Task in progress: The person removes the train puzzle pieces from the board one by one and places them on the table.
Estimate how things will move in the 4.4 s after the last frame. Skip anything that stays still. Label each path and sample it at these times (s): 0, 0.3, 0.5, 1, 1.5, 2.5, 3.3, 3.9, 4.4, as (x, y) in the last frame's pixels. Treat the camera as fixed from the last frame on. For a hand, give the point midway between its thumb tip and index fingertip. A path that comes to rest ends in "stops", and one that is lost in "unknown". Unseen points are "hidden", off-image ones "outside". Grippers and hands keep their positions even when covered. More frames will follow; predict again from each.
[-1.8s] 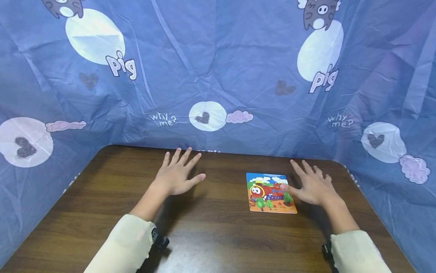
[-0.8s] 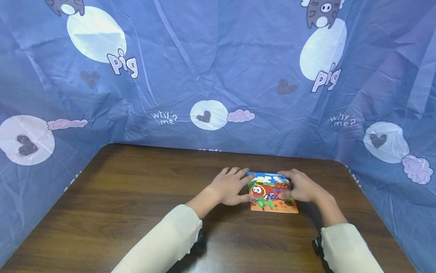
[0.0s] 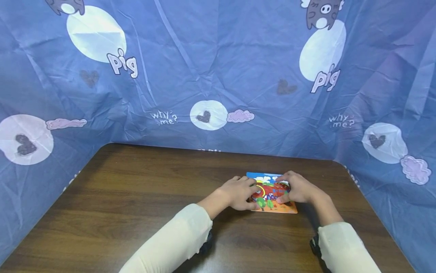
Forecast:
left hand: (256, 195) (256, 196) (254, 196) (250, 182) (249, 180) stops

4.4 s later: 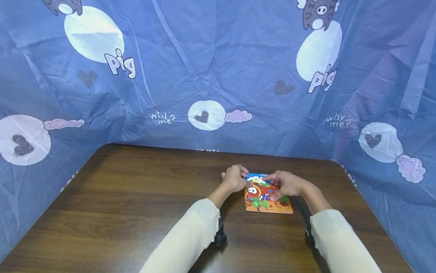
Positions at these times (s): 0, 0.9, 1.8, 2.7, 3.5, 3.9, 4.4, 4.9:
corner puzzle piece with sky and yellow arc: (252, 179) (254, 177) (236, 170) (191, 165) (159, 165) (155, 166) stops
left hand: (247, 177) (246, 174) (229, 167) (186, 162) (156, 162) (151, 164) stops

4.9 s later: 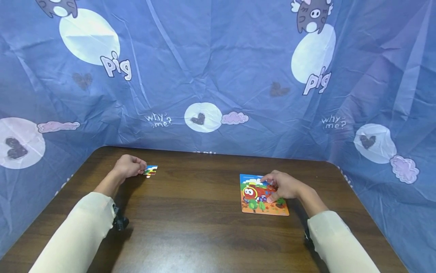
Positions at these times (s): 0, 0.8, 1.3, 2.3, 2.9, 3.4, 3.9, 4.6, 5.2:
edge puzzle piece with cloud and green strip: (260, 180) (260, 180) (260, 180) (260, 180) (261, 181) (261, 181) (261, 181) (262, 179) (241, 170)
left hand: (147, 165) (197, 162) (227, 170) (250, 182) (250, 182) (251, 182) (251, 181) (249, 177) (230, 169)

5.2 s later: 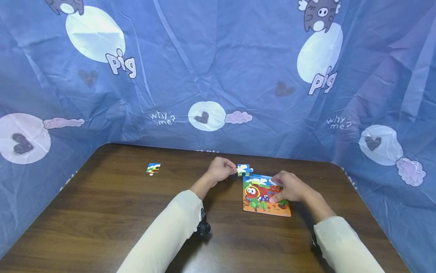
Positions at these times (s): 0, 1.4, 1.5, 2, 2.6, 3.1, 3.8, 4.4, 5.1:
edge puzzle piece with cloud and green strip: (244, 170) (174, 166) (172, 166) stops
left hand: (233, 168) (167, 164) (166, 164) (163, 166) (164, 167) (170, 165) (211, 169) (244, 175) (260, 183)

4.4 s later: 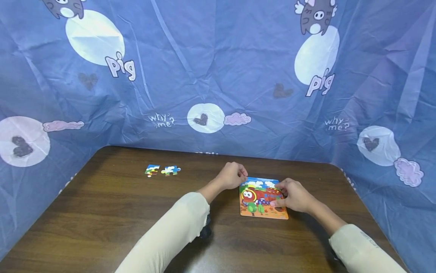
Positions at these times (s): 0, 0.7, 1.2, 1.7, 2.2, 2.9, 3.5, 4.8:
left hand: (243, 176) (260, 184) (262, 187) stops

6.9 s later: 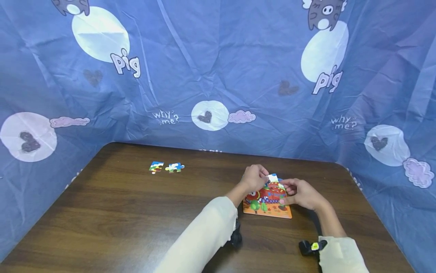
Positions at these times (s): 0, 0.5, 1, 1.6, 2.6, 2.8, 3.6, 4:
corner puzzle piece with cloud and red tab: (274, 180) (253, 175) (221, 171) (200, 167) (198, 169) stops
left hand: (263, 175) (245, 168) (215, 163) (195, 160) (197, 158) (206, 160) (241, 184) (244, 188)

